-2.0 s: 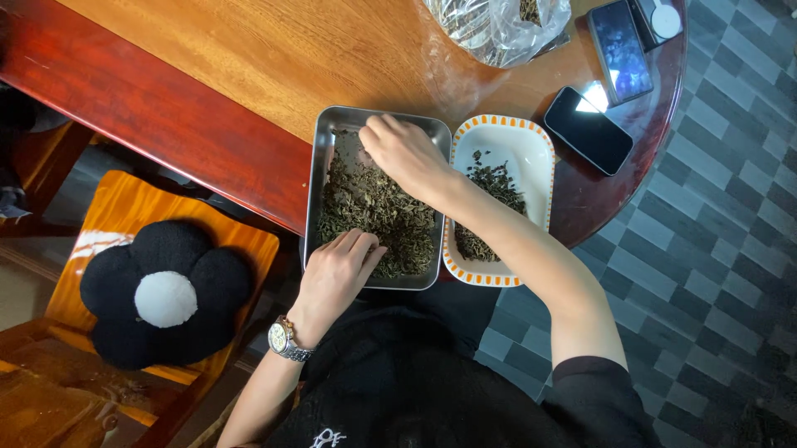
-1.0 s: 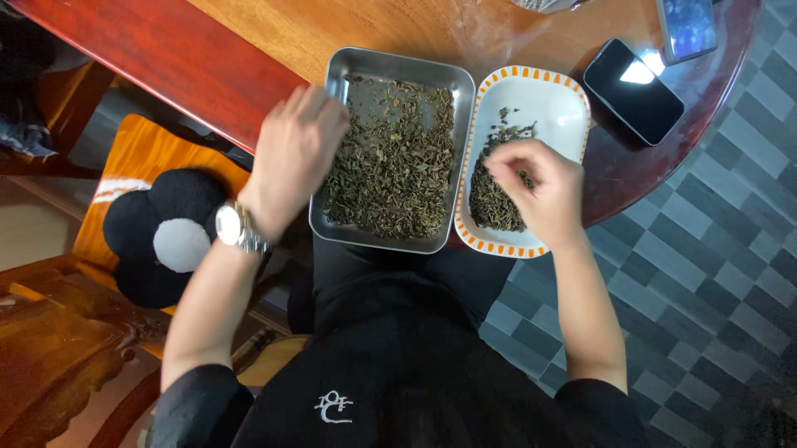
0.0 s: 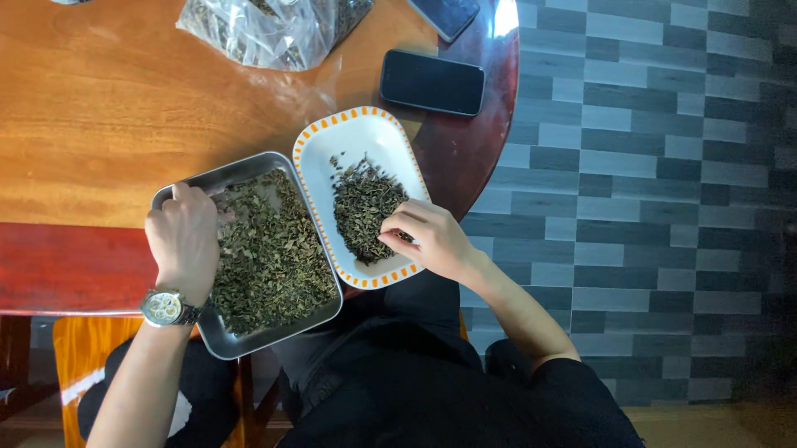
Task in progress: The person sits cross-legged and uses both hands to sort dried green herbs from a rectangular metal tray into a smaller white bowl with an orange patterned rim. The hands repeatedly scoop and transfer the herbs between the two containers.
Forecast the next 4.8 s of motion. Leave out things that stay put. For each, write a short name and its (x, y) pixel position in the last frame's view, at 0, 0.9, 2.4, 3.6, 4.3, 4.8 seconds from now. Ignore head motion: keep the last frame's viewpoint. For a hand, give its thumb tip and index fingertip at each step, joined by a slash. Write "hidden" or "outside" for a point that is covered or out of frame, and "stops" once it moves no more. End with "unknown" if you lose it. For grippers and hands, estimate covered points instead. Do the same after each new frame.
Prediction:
left hand: (188, 209)/(190, 215) (196, 217)/(184, 209) (244, 307)/(241, 305) (346, 229)/(352, 228) (203, 246)/(203, 251) (242, 237)/(238, 228)
right hand: (380, 227)/(383, 235) (350, 236)/(352, 238) (205, 240)/(204, 242) (373, 205)/(370, 207) (279, 235)/(274, 230) (269, 227)/(263, 220)

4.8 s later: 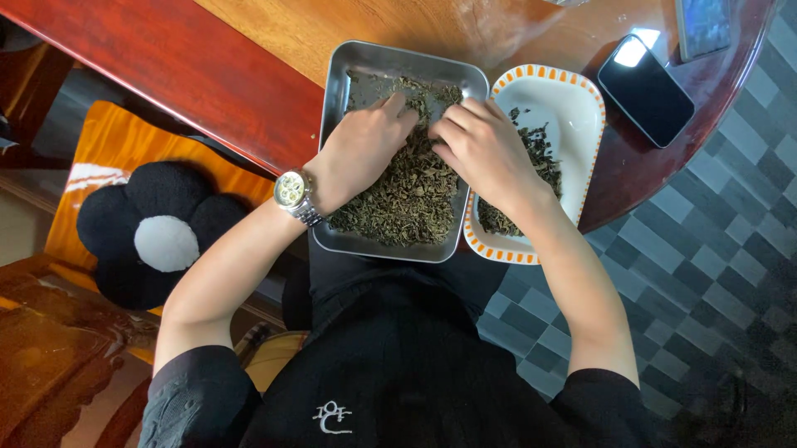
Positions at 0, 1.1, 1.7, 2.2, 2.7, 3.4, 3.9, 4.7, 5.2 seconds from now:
pile of dried green herbs: (403, 180) (399, 163) (399, 163) (399, 163) (399, 163) (414, 173) (409, 173) (400, 164) (403, 159)
left hand: (396, 138)/(400, 127) (381, 216)/(374, 217) (388, 223)/(377, 224) (390, 218)/(383, 216) (390, 205)/(380, 165) (429, 151)/(417, 143) (414, 103)/(416, 96) (372, 210)/(365, 194) (383, 186)/(381, 169)
right hand: (438, 145)/(437, 135) (429, 128)/(424, 127) (426, 132)/(418, 128) (444, 145)/(442, 148) (544, 180)/(535, 181) (552, 196)/(558, 197) (536, 191)/(546, 195) (407, 190)/(405, 130) (410, 169)/(407, 155)

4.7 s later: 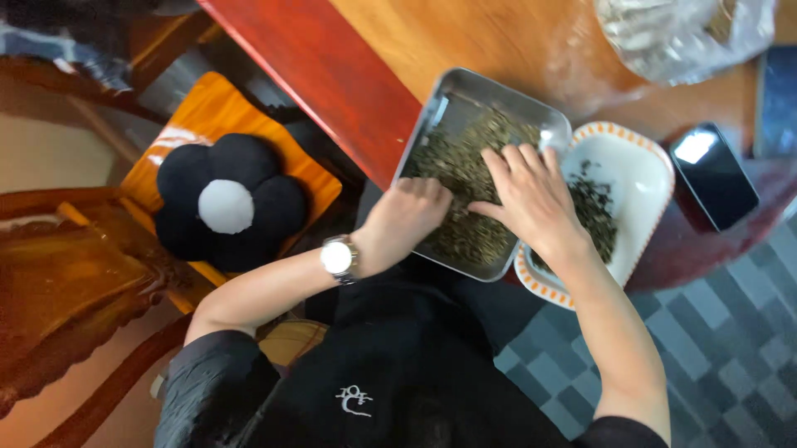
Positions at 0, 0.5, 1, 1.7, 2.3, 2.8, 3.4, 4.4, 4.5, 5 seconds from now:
left hand: (433, 219)/(433, 202) (450, 201)/(453, 184) (476, 173)/(499, 162) (507, 154)/(500, 143) (449, 191)/(450, 189) (448, 205)/(450, 199) (456, 229)/(453, 222) (456, 232)/(455, 225) (457, 232)/(456, 224) (457, 196)/(459, 187)
right hand: (474, 208)/(488, 154) (482, 189)/(483, 177) (520, 212)/(523, 198) (576, 235)/(584, 232) (506, 169)/(503, 162) (496, 172)/(496, 159) (505, 159)/(503, 158) (503, 159)/(510, 158) (507, 159)/(514, 160) (548, 201)/(553, 198)

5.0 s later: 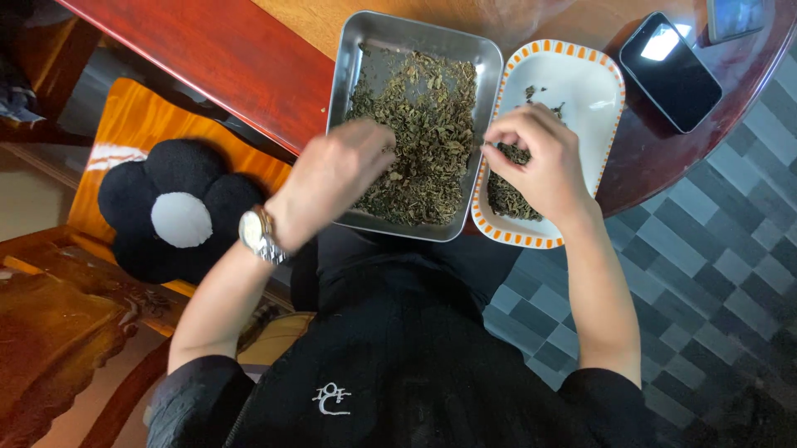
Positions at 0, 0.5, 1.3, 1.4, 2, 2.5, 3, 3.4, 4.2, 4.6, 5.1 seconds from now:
left hand: (391, 158)/(392, 148) (395, 102)/(396, 94) (411, 118)/(397, 106) (408, 113)/(396, 102) (391, 138)/(387, 141) (375, 163)/(373, 168) (392, 173)/(391, 140) (392, 109)/(393, 106) (392, 93)/(424, 88) (394, 97)/(406, 82) (415, 115)/(423, 96)
right hand: (487, 143)/(490, 138) (547, 176)/(548, 172) (534, 176)/(536, 178) (534, 176)/(536, 178) (428, 140)/(432, 121) (394, 117)/(406, 107) (417, 118)/(433, 117) (440, 145)/(439, 121) (450, 138)/(461, 116) (439, 129)/(442, 113) (428, 116)/(431, 118)

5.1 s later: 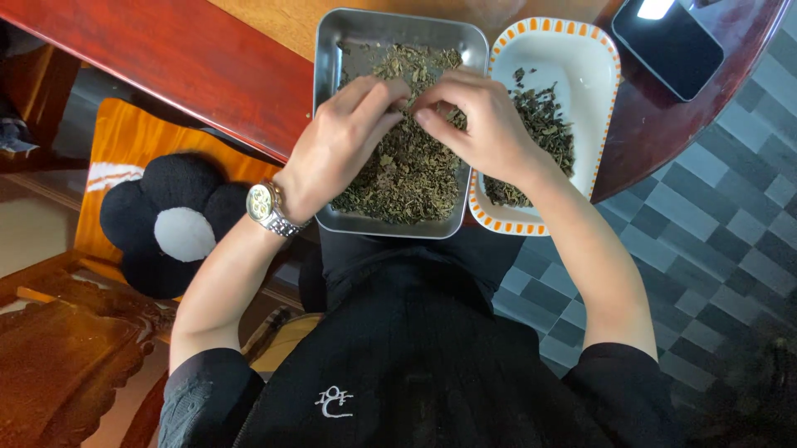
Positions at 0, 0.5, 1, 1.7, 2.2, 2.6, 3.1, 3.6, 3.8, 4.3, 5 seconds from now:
left hand: (399, 114)/(405, 94) (411, 116)/(430, 108) (430, 125)/(443, 119) (413, 119)/(425, 117) (503, 134)/(553, 130) (545, 125)/(568, 117) (552, 181)/(575, 170) (445, 157)/(451, 146) (379, 76)/(365, 66) (366, 112)/(363, 106) (377, 115)/(377, 114)
right hand: (414, 113)/(417, 114) (413, 119)/(419, 117) (425, 121)/(432, 120) (526, 140)/(529, 144) (583, 164)/(586, 168) (588, 178)/(593, 181) (558, 171)/(562, 175) (480, 176)/(480, 172) (482, 173)/(479, 174) stops

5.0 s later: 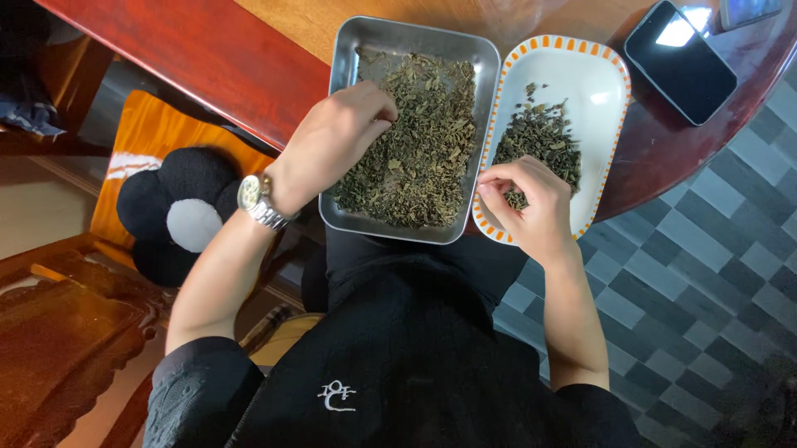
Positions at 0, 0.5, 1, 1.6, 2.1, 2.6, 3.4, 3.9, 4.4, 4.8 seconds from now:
pile of dried green herbs: (411, 147) (411, 147) (411, 147) (408, 139) (408, 127) (414, 122) (412, 125) (406, 124) stops
left hand: (388, 121)/(388, 120) (416, 173)/(421, 166) (422, 193)/(418, 176) (380, 219)/(370, 193) (407, 165)/(398, 137) (429, 150)/(415, 100) (408, 138)/(403, 78) (377, 80)/(392, 71) (385, 82)/(383, 81) (369, 120)/(367, 127)
right hand: (483, 178)/(483, 186) (436, 169)/(432, 164) (499, 162)/(497, 159) (449, 215)/(441, 162) (428, 158)/(431, 123) (446, 152)/(463, 103) (435, 113)/(443, 91) (414, 125)/(426, 71) (427, 96)/(435, 91) (403, 113)/(404, 72)

